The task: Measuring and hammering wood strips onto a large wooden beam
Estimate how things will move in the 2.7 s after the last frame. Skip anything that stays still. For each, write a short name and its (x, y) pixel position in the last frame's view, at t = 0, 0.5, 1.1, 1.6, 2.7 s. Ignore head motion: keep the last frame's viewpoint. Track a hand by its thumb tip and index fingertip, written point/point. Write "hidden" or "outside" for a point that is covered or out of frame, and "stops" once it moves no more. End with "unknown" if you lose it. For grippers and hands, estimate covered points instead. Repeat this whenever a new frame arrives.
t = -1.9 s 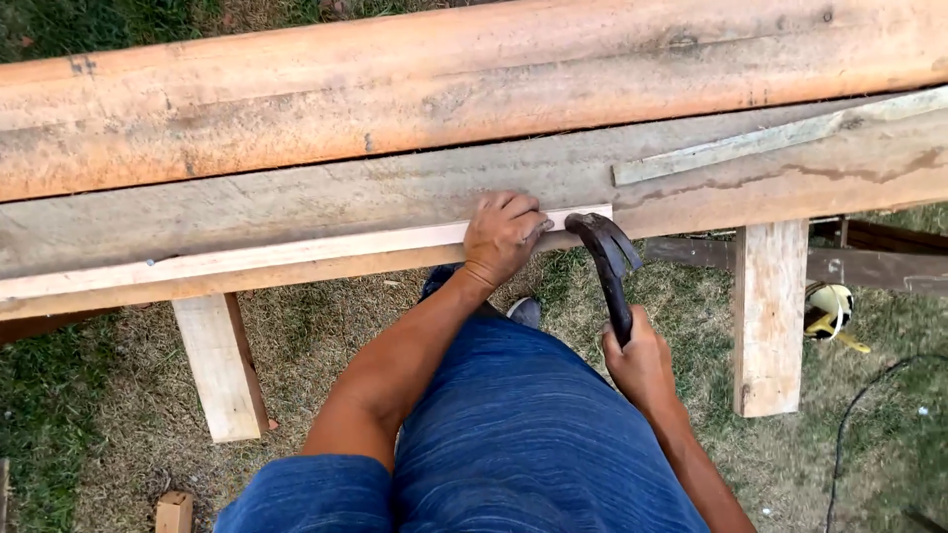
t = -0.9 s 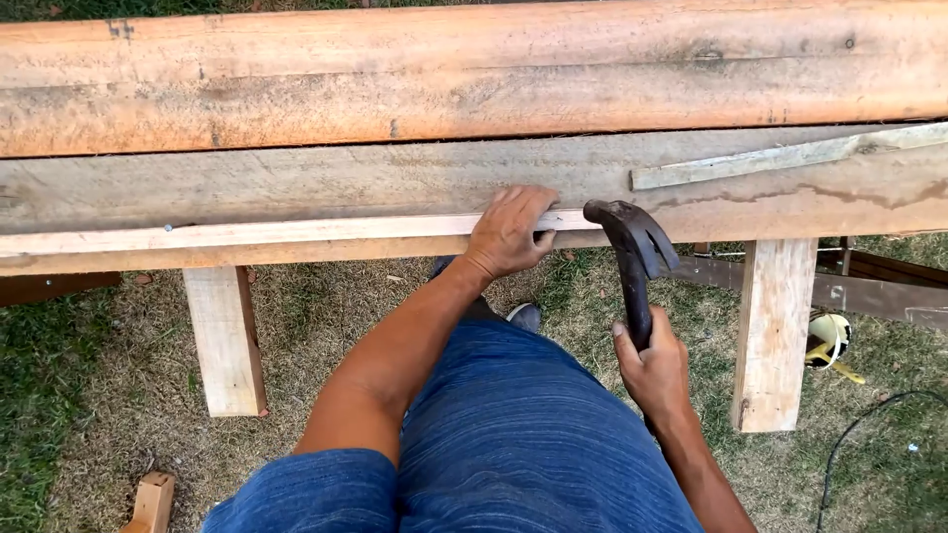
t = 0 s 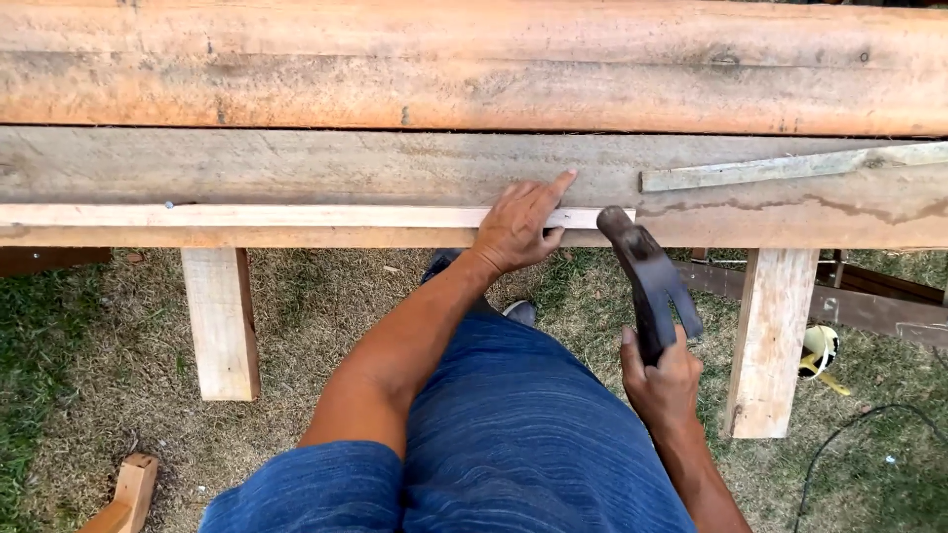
dark claw hammer: (650, 293) (632, 291) (619, 280) (664, 287) (597, 407)
weathered grey wood strip: (853, 160) (853, 160) (853, 160) (853, 160) outside
left hand: (557, 232)/(571, 174) (558, 231)/(573, 169) (538, 234)/(569, 169) (542, 236)/(570, 167) (750, 217)/(777, 183)
right hand: (626, 333)/(643, 337) (611, 333)/(624, 333) (612, 330)/(625, 324) (630, 339)/(645, 336) (586, 435)/(595, 439)

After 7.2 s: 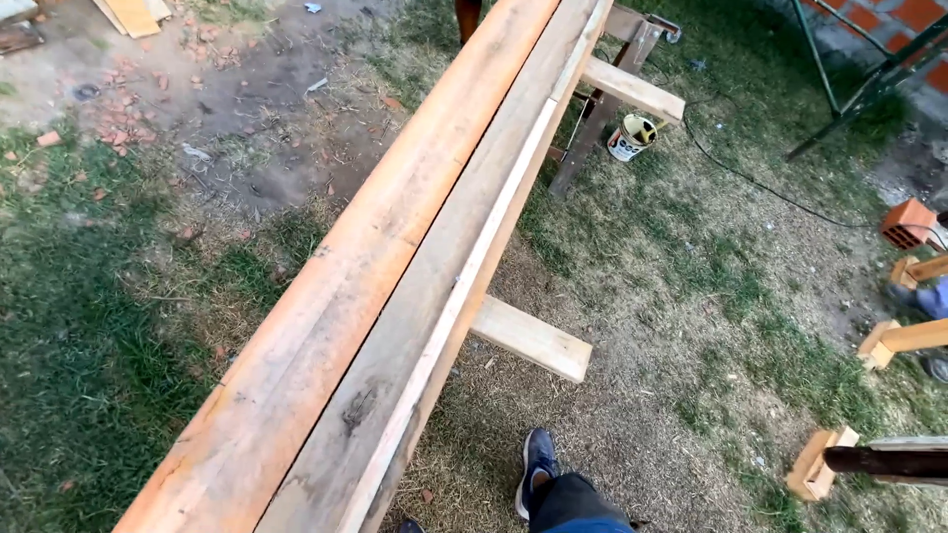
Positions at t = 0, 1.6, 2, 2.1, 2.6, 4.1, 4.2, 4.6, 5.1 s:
dark claw hammer: hidden hidden hidden hidden (709, 180) (603, 102) stops
weathered grey wood strip: (584, 47) (584, 47) (584, 47) (584, 47) (584, 47) (591, 21) stops

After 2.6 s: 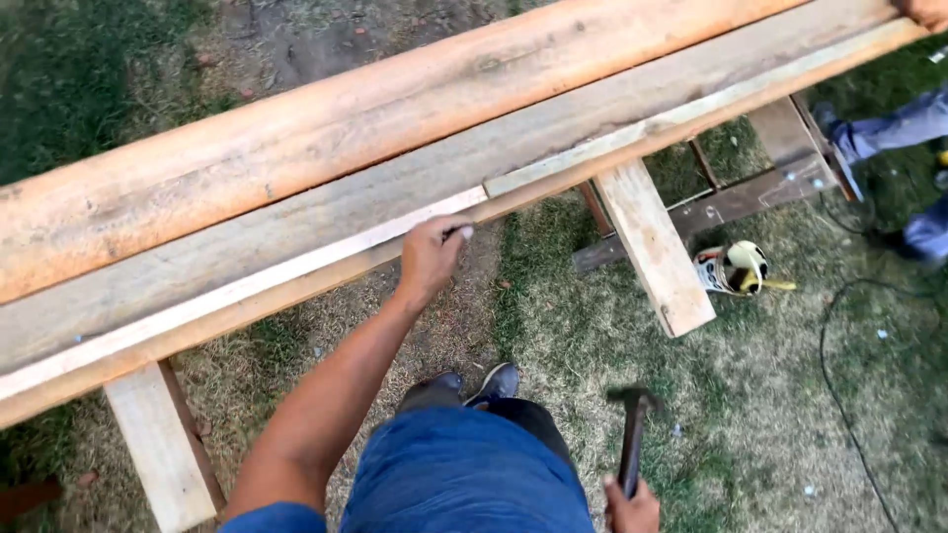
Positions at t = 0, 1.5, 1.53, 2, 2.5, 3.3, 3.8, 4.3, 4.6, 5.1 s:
dark claw hammer: (631, 441) (569, 240) (569, 240) (571, 244) (570, 244) (574, 243) (727, 186) (686, 183) stops
weathered grey wood strip: (690, 111) (693, 106) (693, 105) (689, 108) (693, 106) (691, 104) (696, 98) stops
left hand: (469, 230)/(473, 220) (489, 193)/(502, 187) (489, 193)/(502, 187) (489, 200)/(501, 191) (490, 201)/(503, 193) (489, 198)/(502, 192) (490, 201)/(497, 204) stops
right hand: (608, 476)/(614, 486) (555, 276)/(566, 277) (555, 275)/(566, 277) (555, 277)/(566, 279) (553, 278)/(563, 281) (554, 271)/(562, 275) (714, 185)/(702, 187) (692, 173)/(673, 174) stops

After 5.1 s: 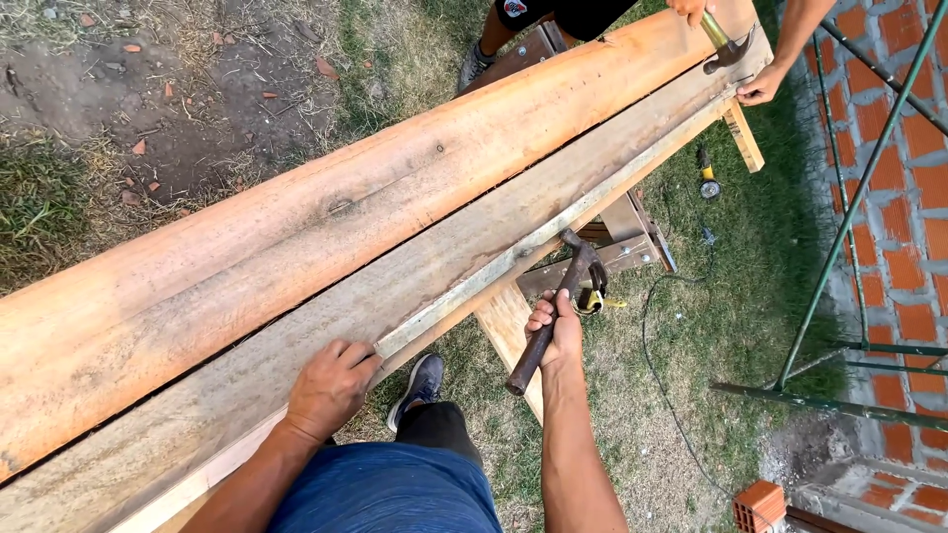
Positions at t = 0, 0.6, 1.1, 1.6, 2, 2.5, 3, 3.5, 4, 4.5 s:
dark claw hammer: (560, 301) (576, 258) (588, 249) (595, 246) (602, 231) (601, 233) (586, 277) (509, 357) (505, 357) (503, 362)
weathered grey wood strip: (560, 221) (562, 225) (564, 225) (562, 228) (565, 227) (566, 227) (553, 236) (539, 247) stops
metal nail: hidden hidden hidden hidden hidden hidden hidden hidden (362, 352) (369, 372)
left hand: (367, 372)/(377, 370) (368, 370)/(377, 369) (372, 371)/(379, 370) (367, 371)/(381, 364) (365, 372)/(380, 363) (362, 373)/(381, 362) (371, 378)/(374, 375) (350, 325)/(351, 318) (372, 360)/(380, 341) (381, 363)/(388, 358)
right hand: (564, 290)/(546, 291) (554, 278)/(569, 277) (576, 279)/(592, 279) (588, 273)/(604, 264) (595, 260)/(606, 256) (595, 261)/(608, 254) (577, 307)/(591, 292) (495, 388)/(508, 366) (490, 388)/(503, 370) (487, 393)/(499, 375)

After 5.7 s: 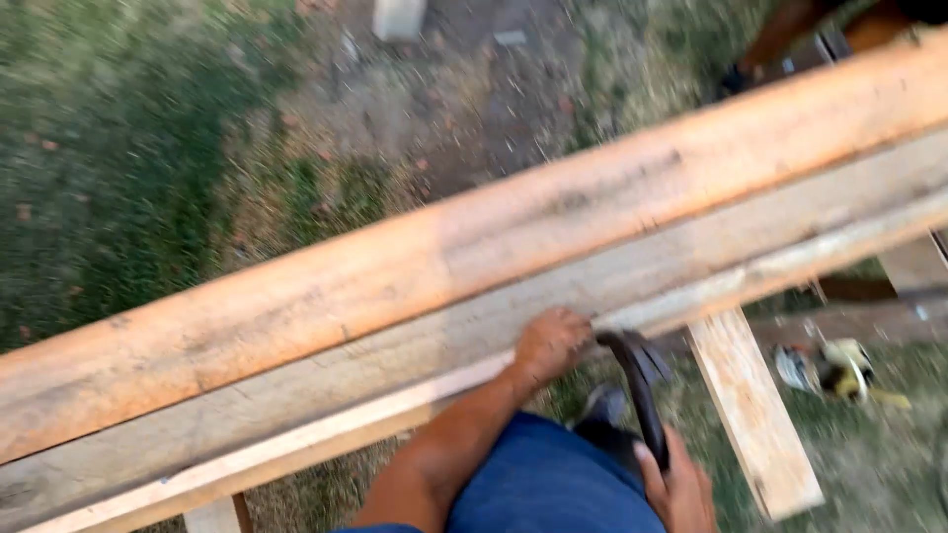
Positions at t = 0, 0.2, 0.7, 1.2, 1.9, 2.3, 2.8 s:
dark claw hammer: (647, 409) (643, 401) (654, 377) (653, 382) (655, 393) (661, 406) (644, 378)
left hand: (591, 348)/(587, 341) (598, 341)/(589, 334) (589, 334)/(588, 337) (565, 354)/(567, 315) (571, 346)/(564, 329) stops
right hand: (640, 449)/(656, 422) (636, 445)/(648, 422) (642, 411)/(658, 386) (644, 428)/(658, 413) (646, 443)/(663, 422) (651, 449)/(670, 436) (641, 424)/(656, 405)

